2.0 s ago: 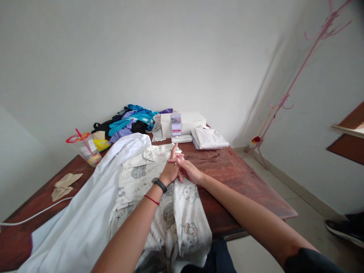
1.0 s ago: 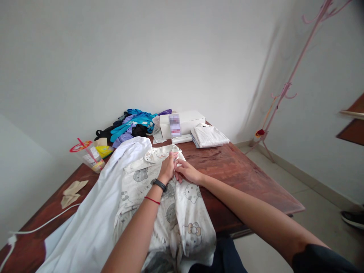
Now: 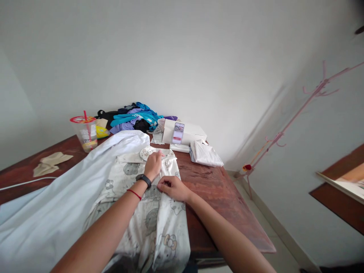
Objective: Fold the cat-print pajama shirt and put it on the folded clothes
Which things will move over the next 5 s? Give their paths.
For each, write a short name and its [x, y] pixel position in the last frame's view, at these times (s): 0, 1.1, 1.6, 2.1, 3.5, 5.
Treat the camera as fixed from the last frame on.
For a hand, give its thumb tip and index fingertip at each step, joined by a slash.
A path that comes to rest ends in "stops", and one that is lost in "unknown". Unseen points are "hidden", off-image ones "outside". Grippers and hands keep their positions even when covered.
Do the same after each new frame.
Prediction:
cat-print pajama shirt: [145, 209] [140, 217] [140, 220] [147, 217] [154, 223] [159, 217]
left hand: [161, 150]/[165, 157] [116, 164]/[107, 154] [131, 173]/[127, 163] [150, 174]/[158, 159] [115, 261]/[115, 248] [172, 212]/[174, 190]
right hand: [158, 186]/[158, 189] [165, 178]/[161, 179] [162, 183]/[159, 175] [162, 183]/[160, 173] [160, 163]/[156, 164] [179, 179]/[179, 175]

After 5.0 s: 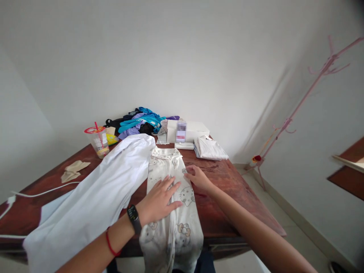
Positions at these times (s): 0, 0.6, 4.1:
cat-print pajama shirt: [171, 209] [170, 210] [168, 224]
left hand: [181, 203]/[181, 184] [179, 200]/[180, 182] [120, 235]/[137, 238]
right hand: [185, 174]/[186, 170] [189, 245]/[184, 216] outside

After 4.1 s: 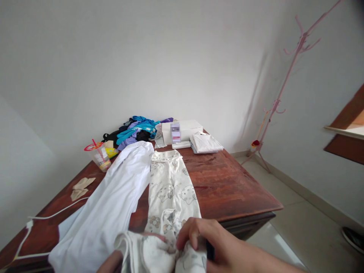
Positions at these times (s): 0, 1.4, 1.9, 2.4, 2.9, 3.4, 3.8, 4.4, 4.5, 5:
cat-print pajama shirt: [171, 216] [173, 207] [174, 204] [173, 204] [172, 201] [172, 197] [172, 198] [172, 205] stops
left hand: [131, 234]/[147, 234] [160, 203]/[164, 188] [158, 206]/[166, 200] [156, 205]/[161, 201] [148, 208]/[149, 202] [156, 220]/[157, 210] [158, 218]/[157, 209] [152, 244]/[152, 227] [149, 245]/[149, 227] [131, 245]/[157, 219]
right hand: [193, 262]/[190, 254] [189, 209]/[178, 200] [192, 197]/[181, 197] [186, 194]/[187, 189] [183, 185]/[184, 182] [183, 178]/[183, 175] [196, 223]/[192, 203] [201, 232]/[195, 226] [202, 235]/[196, 228] [208, 216]/[193, 203]

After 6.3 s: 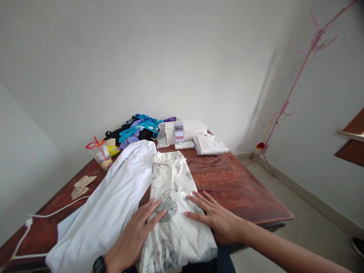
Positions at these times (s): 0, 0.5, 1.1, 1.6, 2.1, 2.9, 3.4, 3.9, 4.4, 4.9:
cat-print pajama shirt: [175, 210] [175, 205] [177, 208] [178, 205] [173, 202] [173, 206] [172, 206] [170, 204] [173, 207] [190, 220]
left hand: [148, 226]/[166, 211] [159, 239]/[167, 214] [147, 198]/[158, 194] [158, 204]/[148, 185] [152, 203]/[145, 185] [170, 193]/[168, 178] [169, 193]/[168, 178] [167, 187]/[168, 176] [180, 221]/[186, 201] [206, 234]/[209, 212]
right hand: [210, 237]/[186, 213] [203, 241]/[186, 215] [198, 188]/[190, 197] [193, 191]/[192, 180] [188, 183]/[188, 169] [174, 193]/[172, 179] [168, 212]/[165, 190] [168, 231]/[164, 203] [184, 241]/[175, 243] [209, 226]/[193, 227]

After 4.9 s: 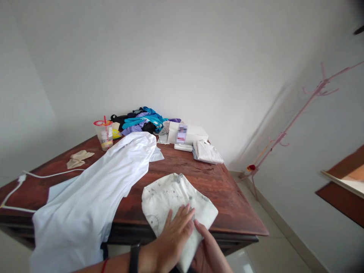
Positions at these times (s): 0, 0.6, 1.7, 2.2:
cat-print pajama shirt: [178, 212] [183, 203] [205, 148] [206, 149]
left hand: [191, 226]/[196, 209] [193, 245]/[204, 209] [171, 182]/[174, 183] [171, 183]/[174, 184]
right hand: [194, 221]/[178, 220] [204, 197]/[191, 198] [216, 148]/[213, 146] [214, 153]/[208, 154]

